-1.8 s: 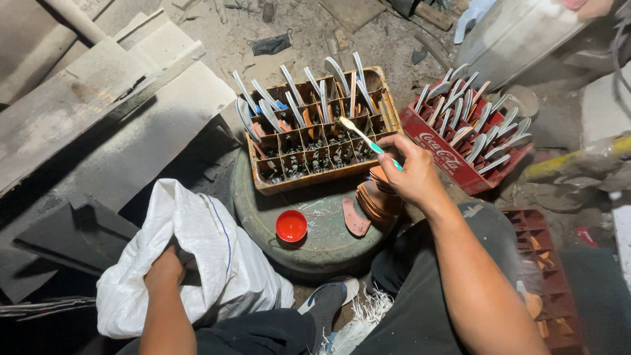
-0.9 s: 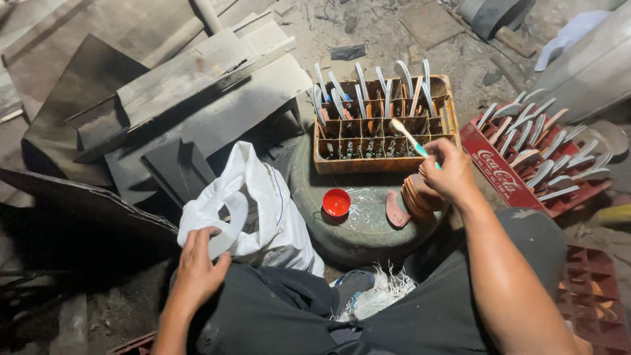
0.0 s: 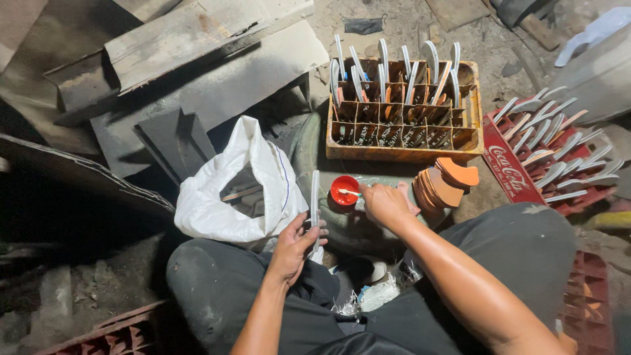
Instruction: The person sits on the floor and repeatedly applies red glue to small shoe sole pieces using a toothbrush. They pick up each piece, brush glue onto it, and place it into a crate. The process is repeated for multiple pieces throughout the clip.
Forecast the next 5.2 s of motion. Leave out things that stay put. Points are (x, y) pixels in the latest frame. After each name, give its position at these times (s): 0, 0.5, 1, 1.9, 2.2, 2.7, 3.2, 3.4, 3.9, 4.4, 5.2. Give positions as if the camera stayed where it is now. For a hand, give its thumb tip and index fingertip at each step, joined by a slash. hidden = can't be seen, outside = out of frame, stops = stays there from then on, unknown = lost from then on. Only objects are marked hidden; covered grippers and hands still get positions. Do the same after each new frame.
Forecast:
white and green toothbrush: (362, 195) (380, 203) (386, 206) (364, 195) (365, 195) (363, 199) (368, 193) (370, 189) (363, 204) (364, 217) (352, 216)
left hand: (317, 229)/(318, 213) (315, 225)/(318, 211) (308, 222)/(319, 212) (314, 236)/(331, 221) (316, 238)/(332, 223) (304, 234)/(320, 214) (305, 236)/(324, 218) (308, 234)/(329, 219) (306, 232)/(330, 223) (305, 229)/(328, 227) (311, 234)/(331, 225)
right hand: (372, 199)/(367, 193) (390, 208)/(391, 201) (399, 211)/(397, 208) (377, 213)/(376, 203) (375, 210)/(373, 200) (373, 212)/(372, 202) (380, 205)/(378, 195) (384, 207)/(381, 195) (385, 220)/(377, 204) (391, 226)/(379, 213) (371, 231)/(368, 220)

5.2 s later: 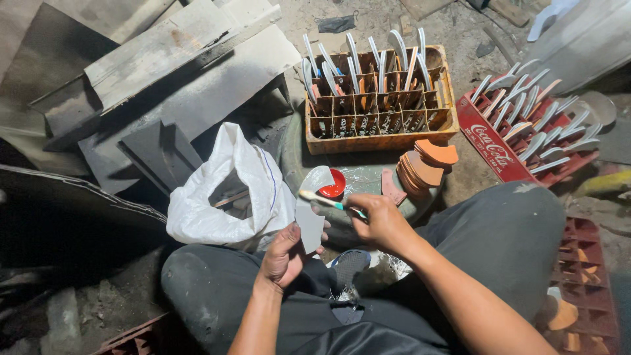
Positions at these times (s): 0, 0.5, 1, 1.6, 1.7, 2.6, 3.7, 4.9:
white and green toothbrush: (334, 204) (332, 197) (356, 172) (351, 175) (333, 192) (347, 189) (347, 204) (352, 192)
gray curved sole pieces: (307, 208) (301, 205) (298, 204) (293, 202) (295, 202) (298, 207) (305, 208) (329, 215)
left hand: (296, 225)/(316, 216) (294, 223)/(312, 208) (297, 228)/(311, 207) (286, 223)/(305, 206) (288, 223)/(308, 207) (292, 235)/(288, 213) (300, 235)/(294, 213) (313, 248)/(312, 221)
right hand: (354, 216)/(350, 206) (352, 207)/(349, 198) (366, 188)/(366, 181) (362, 188)/(362, 181) (350, 203)/(347, 193) (357, 193)/(351, 183) (364, 209)/(362, 204) (370, 202)/(365, 191)

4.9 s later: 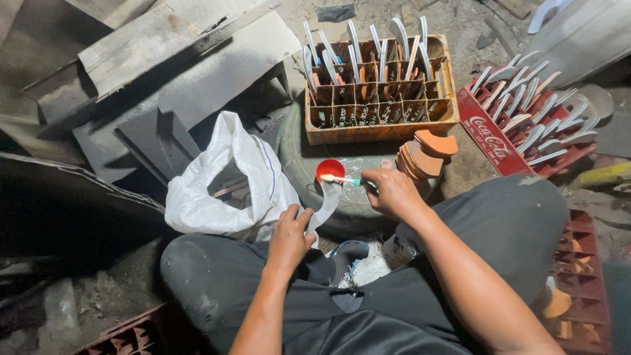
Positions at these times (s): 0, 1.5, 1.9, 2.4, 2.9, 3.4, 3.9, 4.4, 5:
white and green toothbrush: (352, 181) (351, 198) (355, 174) (338, 211) (336, 209) (334, 208) (359, 190) (373, 160) (398, 134)
gray curved sole pieces: (328, 204) (317, 200) (326, 202) (312, 199) (312, 196) (312, 197) (312, 194) (339, 200) (294, 141)
left hand: (312, 237)/(311, 211) (311, 228)/(305, 205) (315, 231)/(309, 207) (310, 228)/(301, 207) (310, 225)/(302, 205) (312, 226)/(302, 205) (309, 224)/(301, 201) (319, 232)/(317, 207) (294, 175)/(287, 158)
right hand: (370, 191)/(366, 181) (374, 203)/(367, 193) (377, 186)/(373, 178) (359, 221)/(348, 212) (358, 220)/(353, 209) (355, 221)/(350, 212) (377, 203)/(375, 194) (386, 171)/(386, 163) (417, 144)/(416, 139)

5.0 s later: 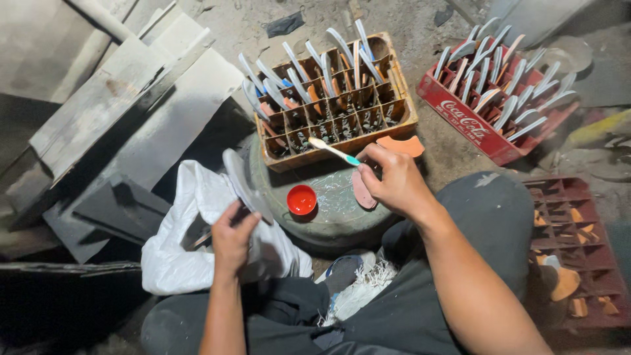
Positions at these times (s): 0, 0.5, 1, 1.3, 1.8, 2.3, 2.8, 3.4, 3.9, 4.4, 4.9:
white and green toothbrush: (346, 157) (496, 75) (463, 79) (458, 81) (432, 87) (417, 93) (325, 181) (319, 198) (338, 192) (318, 207) (312, 197)
gray curved sole pieces: (243, 187) (241, 110) (263, 111) stops
pink curved sole piece: (362, 190) (362, 190) (362, 190) (362, 190) (362, 190) (360, 192) (276, 234) (251, 228) (257, 223) (260, 225) (267, 227)
left hand: (257, 215)/(249, 198) (259, 135)/(251, 123) (283, 140)/(268, 130) (262, 162)/(249, 154) (360, 198)/(354, 206) (359, 202)/(356, 206) (268, 251)/(271, 246) (248, 237)/(252, 228) (250, 232)/(255, 221) (251, 233)/(261, 217) (257, 238)/(272, 217)
right hand: (367, 164)/(365, 158) (491, 98)/(495, 96) (463, 98)/(463, 96) (458, 99)/(459, 96) (436, 108)/(437, 102) (422, 115)/(422, 110) (340, 187)/(340, 180) (332, 199)/(323, 193) (353, 196)/(353, 195) (335, 212)/(329, 210) (329, 205)/(324, 197)

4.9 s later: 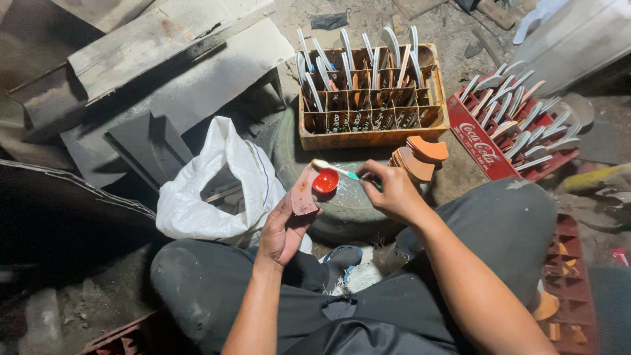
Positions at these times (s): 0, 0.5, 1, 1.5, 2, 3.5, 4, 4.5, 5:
white and green toothbrush: (347, 174) (336, 176) (325, 186) (324, 190) (324, 189) (334, 180) (327, 184) (340, 176) (340, 174)
pink curved sole piece: (302, 190) (299, 185) (300, 184) (299, 184) (301, 185) (296, 186) (298, 186) (299, 192) (318, 194)
left hand: (287, 199)/(303, 185) (284, 198)/(298, 183) (282, 199)/(296, 184) (279, 197)/(296, 186) (281, 197)/(298, 185) (275, 198)/(294, 189) (279, 201)/(293, 189) (293, 213)/(300, 189) (312, 221)/(284, 181)
right hand: (362, 184)/(358, 176) (354, 186)/(350, 177) (342, 193)/(339, 184) (347, 196)/(342, 188) (345, 198)/(341, 189) (353, 189)/(347, 181) (344, 192)/(339, 184) (336, 191)/(334, 192) (341, 195)/(334, 193)

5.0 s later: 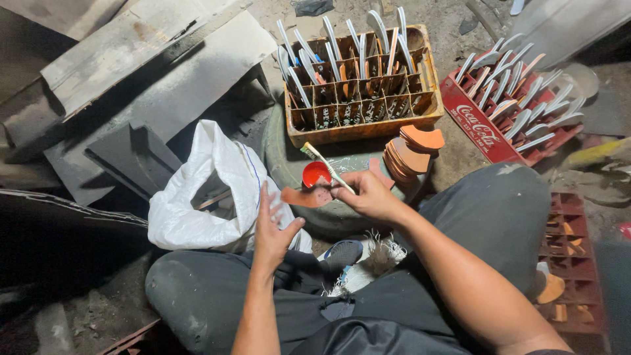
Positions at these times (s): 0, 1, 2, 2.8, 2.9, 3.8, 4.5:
white and green toothbrush: (331, 172) (330, 182) (332, 196) (337, 191) (341, 180) (336, 176) (335, 177)
pink curved sole piece: (307, 197) (279, 192) (293, 197) (298, 197) (299, 197) (308, 200) (309, 198)
left hand: (305, 222)/(273, 183) (286, 207)/(271, 197) (298, 213)/(290, 206) (303, 212)/(295, 203) (302, 213)/(295, 203) (306, 216)/(299, 204) (307, 217)/(300, 208)
right hand: (333, 193)/(327, 191) (345, 184)/(340, 182) (351, 199)/(348, 192) (357, 190)/(354, 185) (360, 186)/(358, 181) (357, 183)/(354, 177) (355, 190)/(352, 181)

